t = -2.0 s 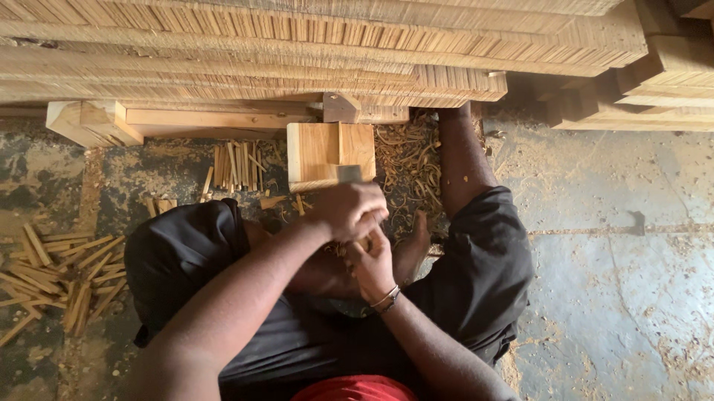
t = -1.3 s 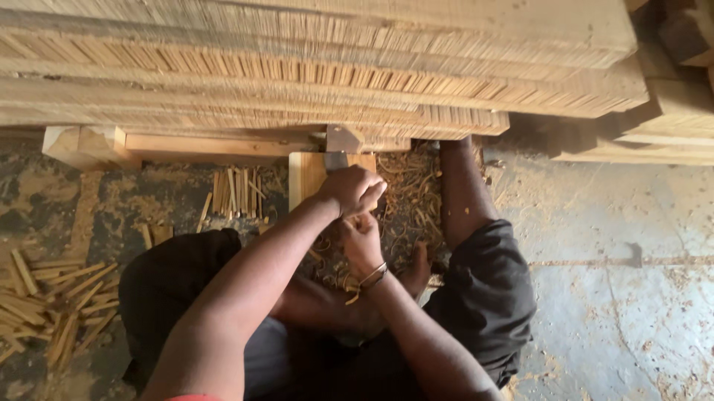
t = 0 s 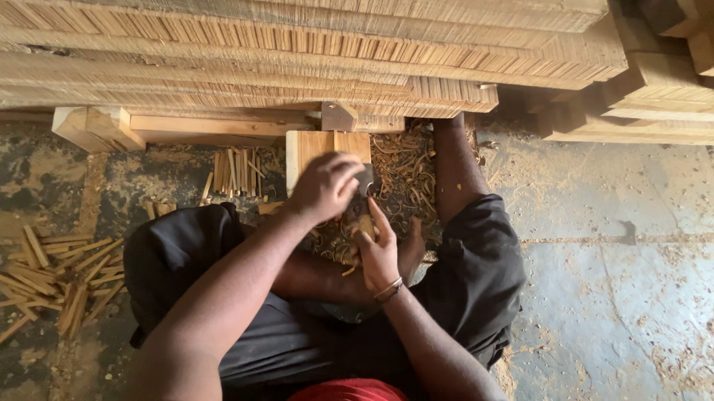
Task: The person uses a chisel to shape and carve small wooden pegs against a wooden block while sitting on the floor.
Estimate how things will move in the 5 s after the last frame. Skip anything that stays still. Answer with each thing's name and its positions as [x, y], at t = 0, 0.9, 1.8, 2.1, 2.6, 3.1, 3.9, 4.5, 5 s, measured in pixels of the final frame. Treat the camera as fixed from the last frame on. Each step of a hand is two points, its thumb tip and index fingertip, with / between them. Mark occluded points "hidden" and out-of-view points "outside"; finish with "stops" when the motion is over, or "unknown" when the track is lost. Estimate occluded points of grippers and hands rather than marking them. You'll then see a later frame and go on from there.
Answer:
wide-bladed chisel with wooden handle: [364, 206] [345, 170] [352, 179] [349, 165] [375, 176] [369, 179] [387, 188] [382, 179] [364, 215]
single thin wooden peg: [336, 144] [336, 144] [336, 144] [345, 154] [358, 167] [338, 141] [337, 145] [337, 144] [339, 151]
left hand: [358, 183]/[357, 176] [382, 161]/[373, 165] [392, 174]/[386, 178] [379, 145]/[373, 151] [349, 169]/[346, 160] [332, 158]/[326, 159] [334, 165]/[327, 163] [332, 163]/[328, 166] [374, 197]/[370, 197]
right hand: [355, 231]/[369, 200] [340, 196]/[340, 192] [349, 208]/[350, 209] [345, 190]/[347, 180] [366, 204]/[384, 174] [361, 204]/[375, 176] [374, 206]/[390, 182] [373, 201]/[389, 173] [357, 240]/[366, 215]

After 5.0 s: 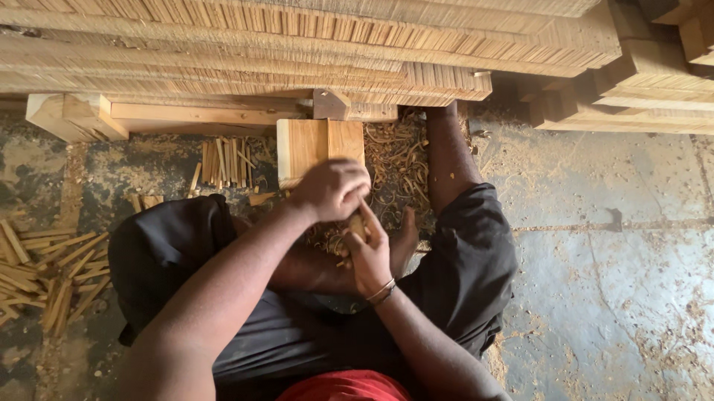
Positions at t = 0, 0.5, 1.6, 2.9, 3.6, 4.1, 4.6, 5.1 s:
wide-bladed chisel with wooden handle: [354, 206] [335, 199] [375, 168] [360, 173] [331, 172] [364, 172] [357, 174] [341, 174]
left hand: [364, 187]/[359, 187] [368, 197]/[359, 200] [328, 142]/[313, 114] [309, 139]/[307, 140] [330, 142]/[340, 141] [323, 130]/[327, 134] [331, 150]/[325, 135] [359, 165]/[361, 160]
right hand: [346, 232]/[356, 205] [330, 229]/[330, 221] [361, 188]/[381, 164] [349, 192]/[366, 169] [329, 190]/[338, 166] [357, 191]/[367, 169] [350, 194]/[361, 173] [332, 198]/[341, 168]

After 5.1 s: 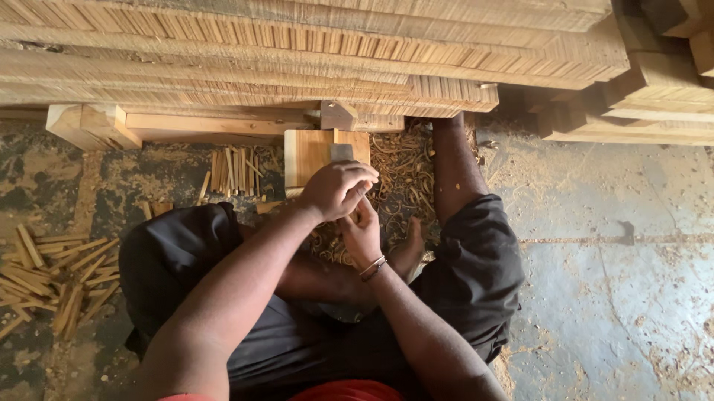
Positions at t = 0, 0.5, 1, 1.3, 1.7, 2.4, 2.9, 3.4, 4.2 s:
wide-bladed chisel with wooden handle: [349, 185] [348, 186] [347, 186] [347, 182] [353, 183] [354, 194] [359, 196] [353, 193] [359, 173]
bunch of wooden pegs: [233, 172] [233, 172] [233, 172] [233, 172] [233, 172] [237, 168] [239, 161] [245, 172] [365, 196]
left hand: [367, 176]/[369, 172] [313, 144]/[310, 133] [221, 161]/[216, 140] [267, 153]/[272, 141] [209, 159]/[207, 155] [236, 167]/[223, 168] [227, 160]/[228, 165] [251, 167]/[241, 168] [377, 218]/[371, 193]
right hand: [341, 209]/[350, 180] [342, 211]/[361, 175] [340, 212]/[358, 174] [340, 213]/[356, 177] [344, 214]/[359, 178] [339, 213]/[350, 179] [339, 212]/[349, 181] [349, 209]/[355, 173] [390, 215]/[365, 205]

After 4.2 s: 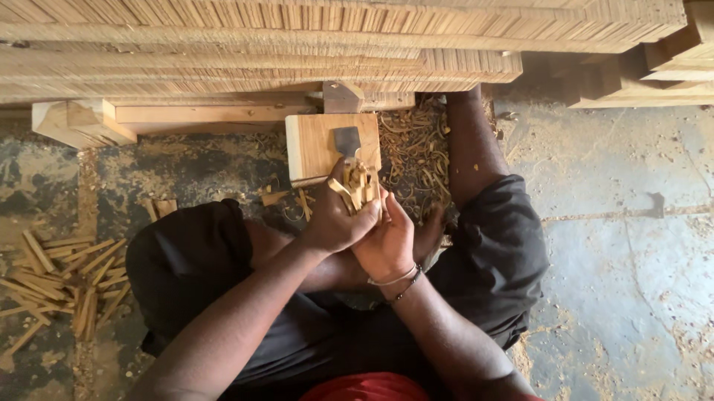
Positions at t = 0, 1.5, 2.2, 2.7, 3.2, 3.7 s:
bunch of wooden pegs: [356, 189] [374, 244] [374, 211] [365, 194] [357, 196] [373, 201]
left hand: [375, 201]/[368, 173] [393, 242]/[397, 231] [399, 233]/[382, 188] [384, 206]/[378, 174] [383, 214]/[362, 160] [397, 217]/[385, 183]
right hand: [391, 194]/[363, 184] [382, 194]/[362, 200] [393, 202]/[375, 192] [384, 204]/[367, 190] [393, 203]/[366, 192] [394, 208]/[372, 196]

